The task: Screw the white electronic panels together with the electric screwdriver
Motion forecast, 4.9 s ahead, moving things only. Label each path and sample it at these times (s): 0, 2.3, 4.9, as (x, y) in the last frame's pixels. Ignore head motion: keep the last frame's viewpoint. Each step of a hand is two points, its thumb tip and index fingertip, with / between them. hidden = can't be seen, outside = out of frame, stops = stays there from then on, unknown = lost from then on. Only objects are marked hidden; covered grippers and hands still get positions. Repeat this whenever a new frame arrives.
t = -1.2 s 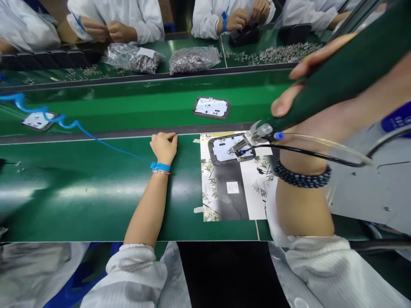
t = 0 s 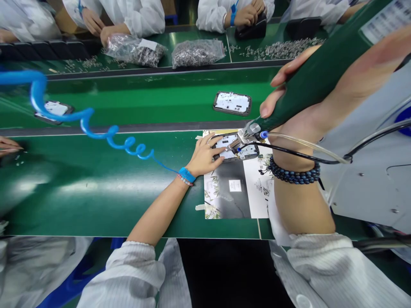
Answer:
green electric screwdriver: (318, 77) (342, 73) hidden
left hand: (224, 158)/(225, 153) (227, 165)/(227, 156) (220, 152)/(220, 141)

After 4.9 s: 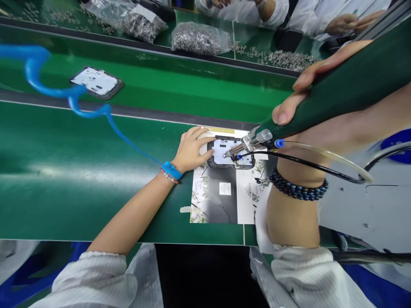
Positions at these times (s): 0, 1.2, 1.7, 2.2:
green electric screwdriver: hidden (329, 90) (337, 90) (346, 89)
white panel with black frame: (231, 153) (230, 153) (231, 155) (236, 163)
left hand: (213, 151)/(214, 140) (218, 160)/(217, 146) (219, 164)/(219, 145) (220, 171)/(222, 154)

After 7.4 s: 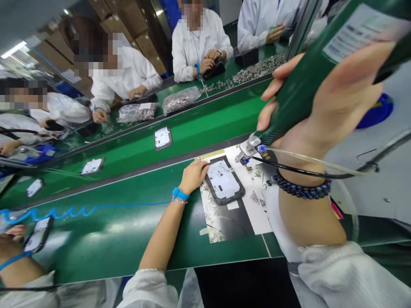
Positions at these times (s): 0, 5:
left hand: (207, 165)/(207, 163) (224, 179)/(224, 161)

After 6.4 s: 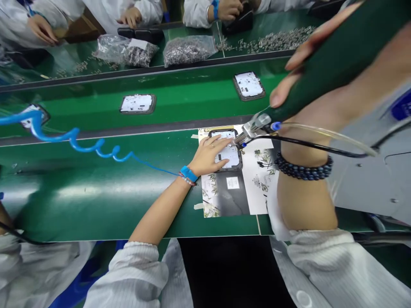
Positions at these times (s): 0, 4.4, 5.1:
green electric screwdriver: (331, 67) (308, 69) (285, 69)

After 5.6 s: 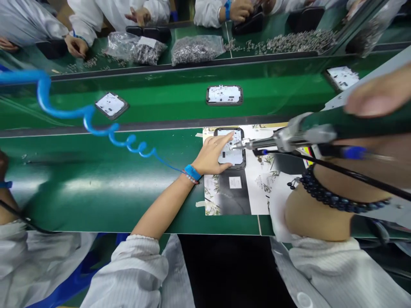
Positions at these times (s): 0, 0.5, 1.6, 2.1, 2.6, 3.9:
green electric screwdriver: (294, 73) (293, 78) hidden (319, 69) (312, 71) (301, 69)
left hand: (233, 165)/(234, 133) (232, 165)/(234, 142) (234, 162)/(237, 135) (233, 162)/(237, 142) stops

